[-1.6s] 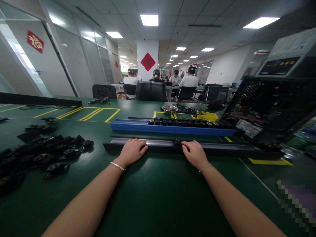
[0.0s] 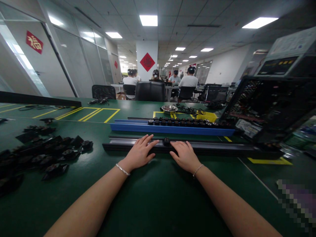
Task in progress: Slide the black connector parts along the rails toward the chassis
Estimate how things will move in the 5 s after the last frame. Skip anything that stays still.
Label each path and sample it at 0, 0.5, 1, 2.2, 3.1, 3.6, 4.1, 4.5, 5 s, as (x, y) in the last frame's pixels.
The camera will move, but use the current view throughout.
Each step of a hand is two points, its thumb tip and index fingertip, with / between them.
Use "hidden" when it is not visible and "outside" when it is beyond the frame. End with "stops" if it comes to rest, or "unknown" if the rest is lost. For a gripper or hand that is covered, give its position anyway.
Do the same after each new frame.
black connector part: (167, 142) (163, 142) (160, 142) (154, 141) (148, 140) (144, 140) (138, 140) (135, 140) (132, 139)
left hand: (153, 154)/(158, 141) (157, 159)/(164, 145) (159, 158)/(165, 144) (156, 153)/(159, 142) (152, 150)/(151, 144) (154, 150)/(149, 139) (149, 150)/(143, 138) (146, 149)/(139, 138) (144, 149)/(136, 138)

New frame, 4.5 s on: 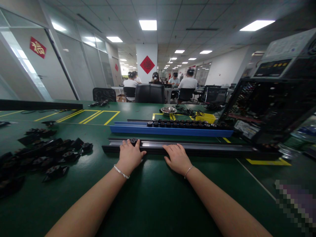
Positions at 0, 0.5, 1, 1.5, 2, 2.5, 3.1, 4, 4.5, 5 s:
black connector part: (134, 142) (131, 141) (129, 141) (127, 142) (127, 142) (124, 142) (113, 141) (107, 140) (104, 140) (91, 142)
left hand: (145, 151)/(138, 140) (143, 150)/(135, 140) (141, 150)/(133, 140) (141, 150)/(132, 140) (135, 146)/(132, 140) (129, 143)/(130, 140) (120, 140)/(118, 141) (112, 138)/(114, 140) (110, 138)/(110, 139) (98, 139)/(98, 141)

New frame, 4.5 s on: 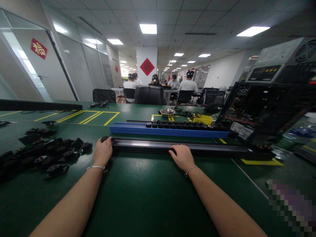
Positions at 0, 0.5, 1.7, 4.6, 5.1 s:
black connector part: (104, 140) (91, 141) (88, 146) stops
left hand: (109, 138)/(110, 139) (98, 138)/(98, 141) (132, 144)/(132, 138) (141, 152)/(140, 145) (141, 152)/(140, 145)
right hand: (170, 150)/(171, 149) (170, 150)/(171, 149) (179, 146)/(178, 146) unknown

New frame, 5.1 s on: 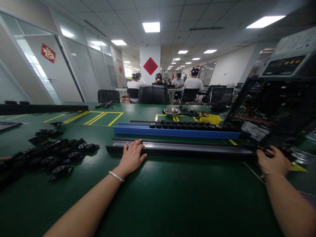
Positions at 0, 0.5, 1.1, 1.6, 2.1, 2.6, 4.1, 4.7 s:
black connector part: (269, 152) (267, 152) (266, 152) (260, 151) (258, 151) (255, 150) (234, 148) (228, 148)
right hand: (259, 148)/(269, 146) (256, 148)/(266, 147) (255, 149)/(262, 148) (250, 148)/(254, 147) (249, 149)/(252, 147) (246, 148)/(249, 147) (226, 148)/(233, 149) (221, 147)/(228, 149)

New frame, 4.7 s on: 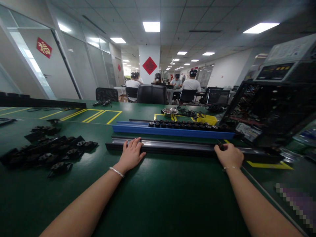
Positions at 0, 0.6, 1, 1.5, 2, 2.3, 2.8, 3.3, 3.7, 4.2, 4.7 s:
black connector part: (223, 147) (215, 146) (213, 147) (210, 146) (205, 146) (202, 145) (199, 145) (194, 145) (189, 144) (180, 144) (176, 144)
right hand: (216, 146)/(222, 148) (209, 144)/(214, 147) (207, 144)/(212, 147) (203, 144)/(209, 147) (198, 144)/(204, 147) (196, 143)/(202, 147) (193, 144)/(199, 146) (189, 144)/(194, 146) (185, 145)/(189, 146) (179, 147)/(182, 147) (176, 148)/(179, 147)

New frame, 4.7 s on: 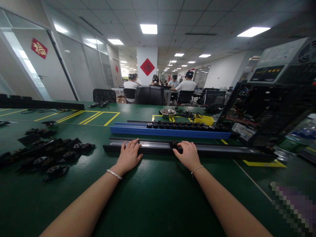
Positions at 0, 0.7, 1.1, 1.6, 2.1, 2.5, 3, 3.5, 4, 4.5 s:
black connector part: (174, 145) (170, 144) (167, 144) (163, 144) (162, 143) (159, 143) (155, 143) (151, 143) (150, 143) (144, 142)
left hand: (141, 154)/(141, 146) (141, 154)/(141, 146) (141, 154)/(142, 144) (141, 154)/(142, 143) (141, 153)/(141, 143) (142, 154)/(142, 142) (146, 156)/(154, 145) (147, 156)/(155, 144) (148, 155)/(154, 143) (147, 154)/(148, 144)
right hand: (174, 149)/(176, 147) (171, 151)/(172, 147) (169, 153)/(169, 146) (166, 155)/(165, 146) (165, 156)/(164, 146) (162, 156)/(162, 146) (158, 158)/(158, 145) stops

